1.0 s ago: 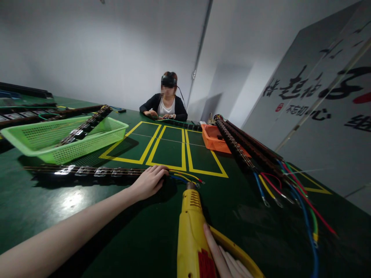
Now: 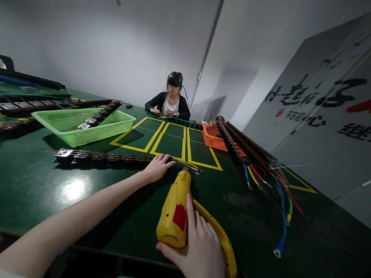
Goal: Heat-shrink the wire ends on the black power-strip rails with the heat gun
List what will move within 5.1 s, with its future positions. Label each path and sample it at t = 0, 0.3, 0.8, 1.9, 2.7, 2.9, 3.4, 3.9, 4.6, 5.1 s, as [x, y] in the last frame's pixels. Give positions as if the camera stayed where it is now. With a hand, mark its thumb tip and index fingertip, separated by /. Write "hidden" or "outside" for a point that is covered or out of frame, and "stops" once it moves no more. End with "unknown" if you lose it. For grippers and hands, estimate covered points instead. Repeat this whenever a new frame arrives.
yellow heat gun: [177, 210] [177, 210] [176, 209] [193, 217] [163, 207] [168, 210] [176, 211] [184, 212] [175, 210] [189, 214]
right hand: [163, 242]/[192, 194] [164, 243]/[192, 195] [158, 241]/[190, 195] [187, 245]/[209, 203] [144, 244]/[178, 194] [152, 250]/[181, 195] unknown

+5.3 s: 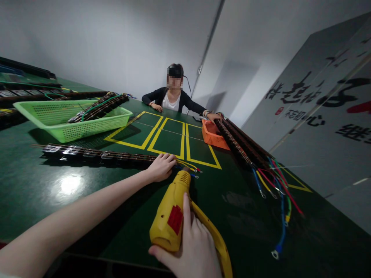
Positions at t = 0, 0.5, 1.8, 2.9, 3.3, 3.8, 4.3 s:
yellow heat gun: [173, 211] [171, 215] [170, 216] [176, 218] [165, 213] [185, 219] [164, 213]
right hand: [156, 249]/[189, 194] [156, 261]/[186, 196] [155, 261]/[186, 198] [158, 260]/[193, 203] [147, 262]/[180, 199] [167, 258]/[201, 206] [144, 257]/[180, 198]

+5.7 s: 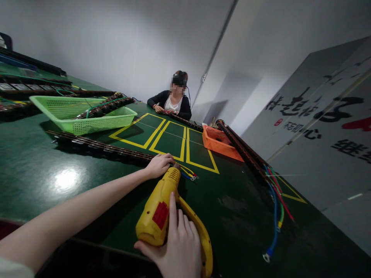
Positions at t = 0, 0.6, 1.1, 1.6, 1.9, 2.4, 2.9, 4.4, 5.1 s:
yellow heat gun: [159, 206] [180, 214] [161, 205] [158, 207] [158, 208] [173, 209] [170, 205] [162, 202] [163, 202]
left hand: [168, 164]/[174, 165] [168, 164]/[175, 164] [168, 164]/[175, 165] [169, 161]/[169, 162] [170, 160]/[170, 161] [170, 159]/[172, 158] [169, 160]/[171, 162] [173, 154]/[172, 162] [173, 154]/[173, 162]
right hand: [134, 243]/[175, 194] [161, 242]/[196, 202] [139, 239]/[178, 193] [135, 247]/[176, 194] [136, 246]/[175, 195] [152, 245]/[187, 198] [150, 238]/[185, 194] [141, 236]/[178, 190] [142, 238]/[178, 191]

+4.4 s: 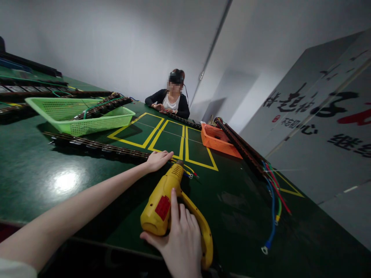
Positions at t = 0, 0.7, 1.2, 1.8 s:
yellow heat gun: [162, 200] [163, 200] [183, 205] [149, 206]
left hand: [172, 153]/[171, 161] [172, 153]/[172, 161] [173, 154]/[172, 161] [168, 148]/[171, 152]
right hand: [142, 233]/[178, 187] [144, 235]/[177, 189] [165, 231]/[196, 196] [124, 246]/[163, 191]

